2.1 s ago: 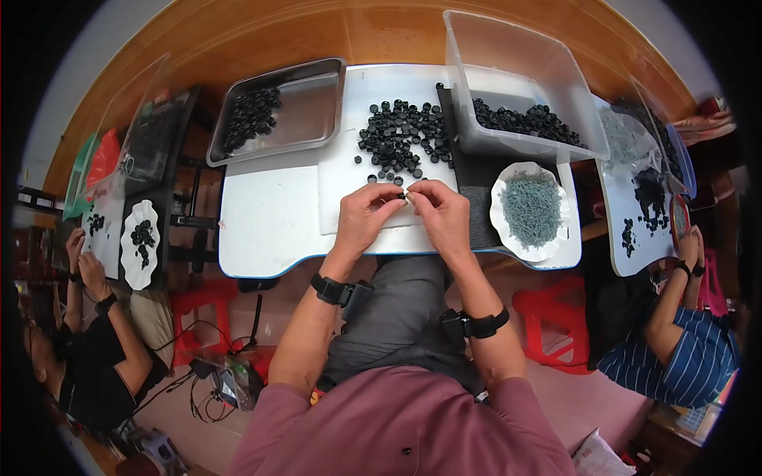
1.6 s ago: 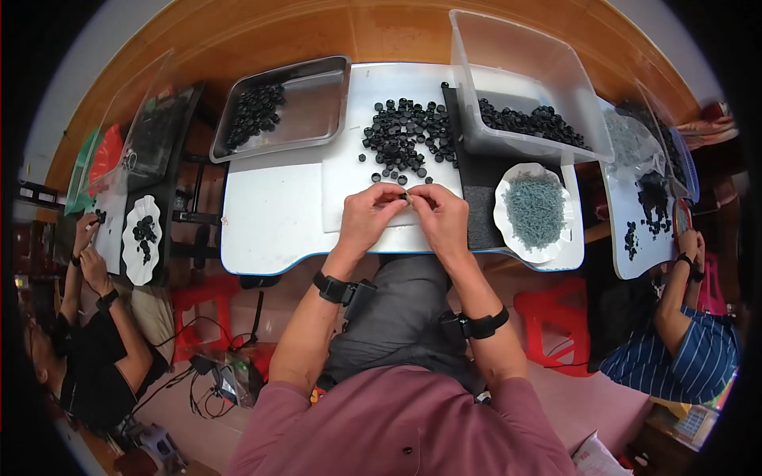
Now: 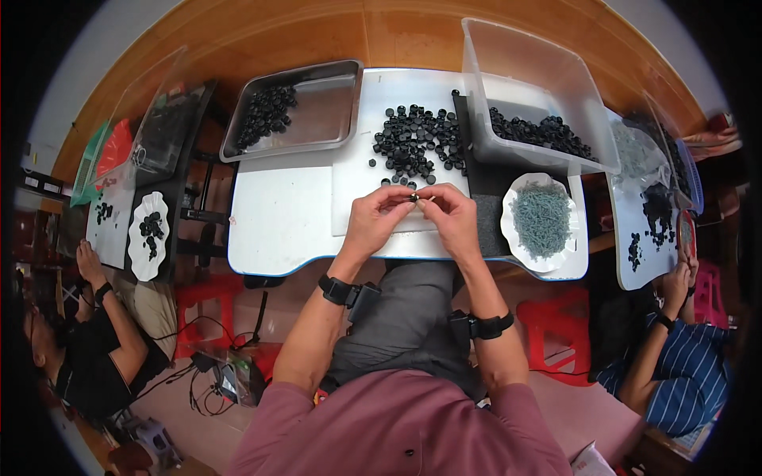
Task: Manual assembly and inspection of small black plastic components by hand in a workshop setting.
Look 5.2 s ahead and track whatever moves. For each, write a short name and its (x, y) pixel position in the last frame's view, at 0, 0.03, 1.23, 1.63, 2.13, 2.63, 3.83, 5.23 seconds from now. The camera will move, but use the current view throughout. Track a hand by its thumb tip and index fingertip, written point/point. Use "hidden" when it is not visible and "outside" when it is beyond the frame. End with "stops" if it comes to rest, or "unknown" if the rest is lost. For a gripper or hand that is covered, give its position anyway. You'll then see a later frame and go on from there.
black plastic wheel: hidden hidden (384, 183) (410, 195) (411, 197) (411, 199) (410, 200) (401, 193)
left hand: (409, 206)/(411, 192) (409, 206)/(411, 192) (384, 194)/(377, 176) (409, 204)/(409, 186) (410, 205)/(408, 188) (412, 207)/(410, 188) (412, 206)/(408, 191) (404, 201)/(402, 188)
right hand: (420, 203)/(418, 195) (421, 203)/(418, 195) (427, 197)/(431, 188) (428, 199)/(431, 189) (421, 203)/(423, 192) (423, 201)/(423, 192) (421, 199)/(418, 193) (415, 198)/(410, 191)

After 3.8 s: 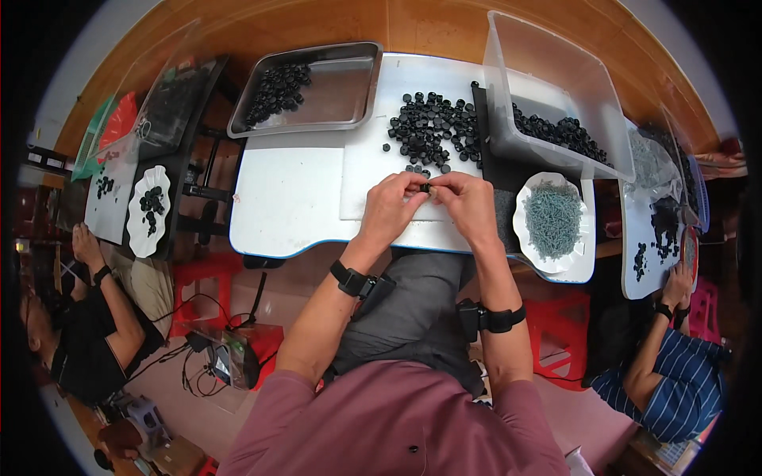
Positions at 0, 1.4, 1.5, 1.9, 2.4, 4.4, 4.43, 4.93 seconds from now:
left hand: (425, 195)/(422, 179) (417, 189)/(416, 176) (416, 189)/(415, 178) (418, 188)/(416, 177) (418, 192)/(417, 175) (420, 183)/(420, 165) (419, 182)/(420, 164) (410, 178)/(412, 161)
right hand: (435, 188)/(432, 182) (428, 187)/(423, 180) (426, 188)/(422, 181) (425, 189)/(421, 182) (434, 187)/(429, 178) (448, 177)/(448, 172) stops

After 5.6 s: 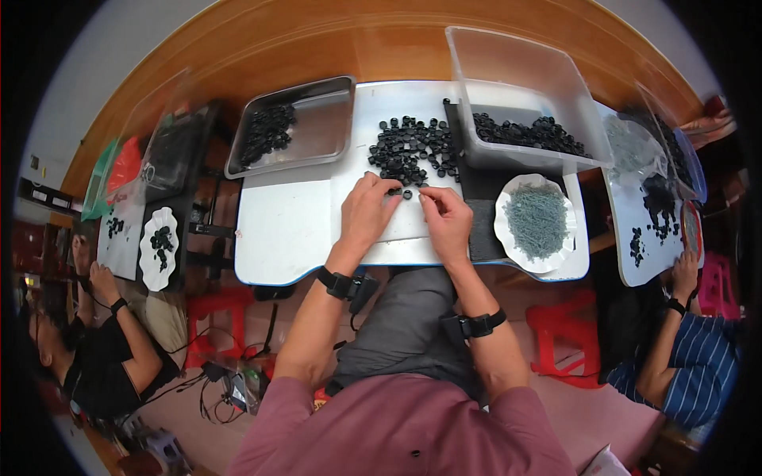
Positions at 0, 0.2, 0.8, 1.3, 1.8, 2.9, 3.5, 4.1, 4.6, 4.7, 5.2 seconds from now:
black plastic wheel: (394, 192) (385, 189) (403, 199) (407, 200) (413, 205) hidden (418, 208) stops
small grey-green axle pin: hidden hidden hidden hidden (441, 215) hidden (423, 210) (425, 207) (422, 209) (424, 210) hidden
left hand: (396, 198)/(395, 185) (391, 194)/(386, 183) (405, 205)/(403, 192) (407, 207)/(406, 193) (415, 211)/(414, 197) (418, 217)/(418, 204) (415, 213)/(415, 202) (413, 211)/(415, 203) (413, 212)/(415, 204) (413, 212)/(415, 205) (418, 218)/(419, 208)
right hand: (421, 196)/(421, 191) (417, 197)/(418, 191) (537, 215)/(537, 212) (529, 219)/(530, 217) (448, 216)/(448, 208) (425, 210)/(426, 205) (425, 209)/(424, 209) (426, 208)/(423, 204) (426, 208)/(421, 203) (427, 209)/(422, 205) (427, 211)/(425, 209)

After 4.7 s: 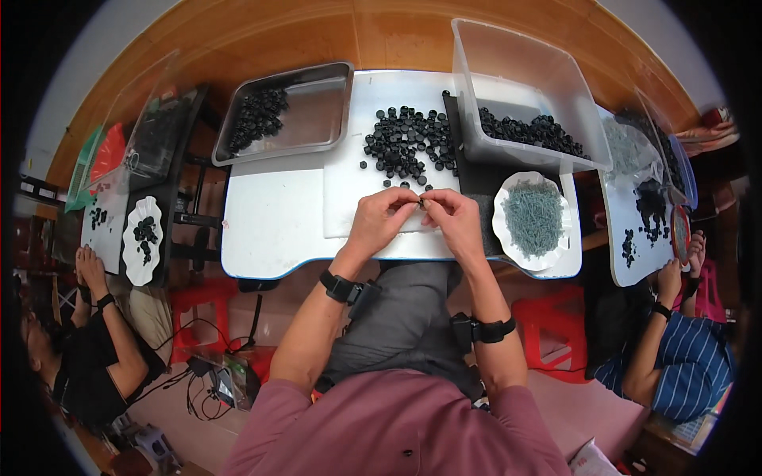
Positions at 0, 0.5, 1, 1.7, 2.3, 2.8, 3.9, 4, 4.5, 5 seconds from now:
black plastic wheel: (405, 186) (405, 186) (405, 186) (409, 195) (414, 198) (415, 198) (413, 199) stops
left hand: (412, 205)/(415, 197) (417, 212)/(417, 201) (403, 194)/(391, 179) (407, 202)/(408, 188) stops

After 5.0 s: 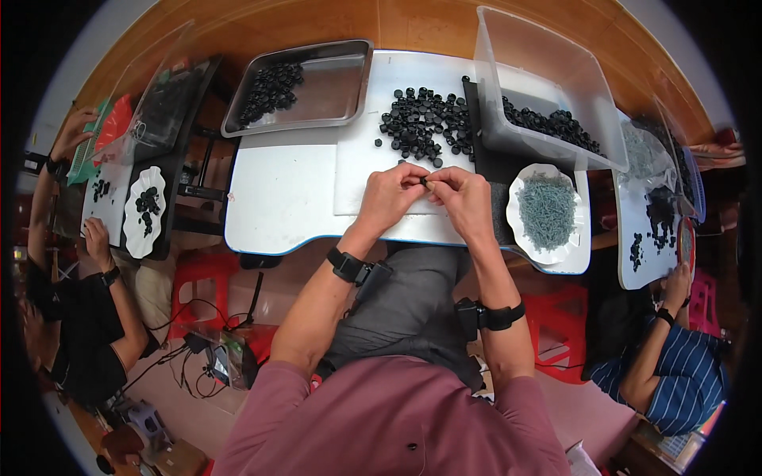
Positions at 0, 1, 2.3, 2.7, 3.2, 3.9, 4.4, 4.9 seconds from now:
black plastic wheel: (402, 162) (402, 162) (402, 162) (402, 162) (411, 166) (421, 172) stops
left hand: (423, 186)/(424, 172) (425, 186)/(424, 173) (311, 79)/(299, 65) (399, 171)/(393, 155) (416, 173)/(411, 160) (421, 180)/(418, 166) stops
right hand: (431, 182)/(430, 179) (435, 181)/(429, 175) (444, 175)/(441, 169) (457, 173)/(459, 163) (454, 178)/(453, 172) (536, 209)/(539, 206) (538, 203)/(540, 197) (457, 188)/(459, 185)

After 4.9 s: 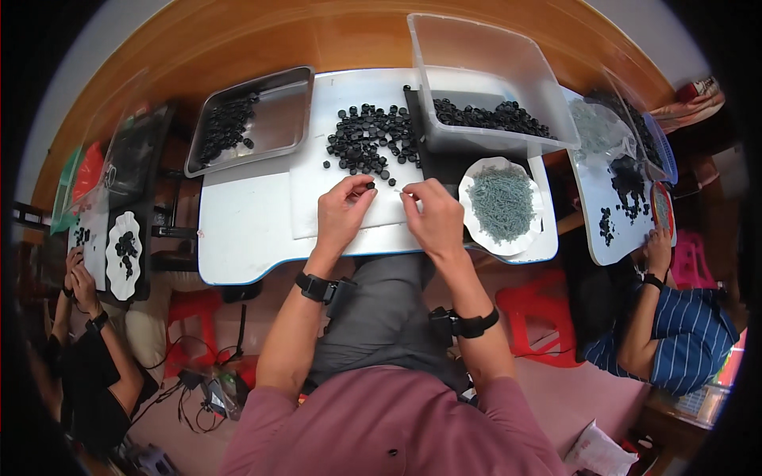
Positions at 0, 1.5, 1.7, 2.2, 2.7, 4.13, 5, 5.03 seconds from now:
black plastic wheel: (370, 186) (378, 191) (379, 191) (380, 192) (380, 191) (383, 191) (392, 182) (393, 182)
small grey-green axle pin: (400, 192) (391, 188) (386, 188) (384, 191) (385, 191) (388, 194) hidden hidden
right hand: (407, 196)/(408, 193) (399, 194)/(395, 182) (390, 191)/(387, 182) (390, 191)/(389, 185) (389, 188)/(388, 185) (385, 197)/(386, 188) (395, 192)/(397, 181) (394, 192)/(397, 182)

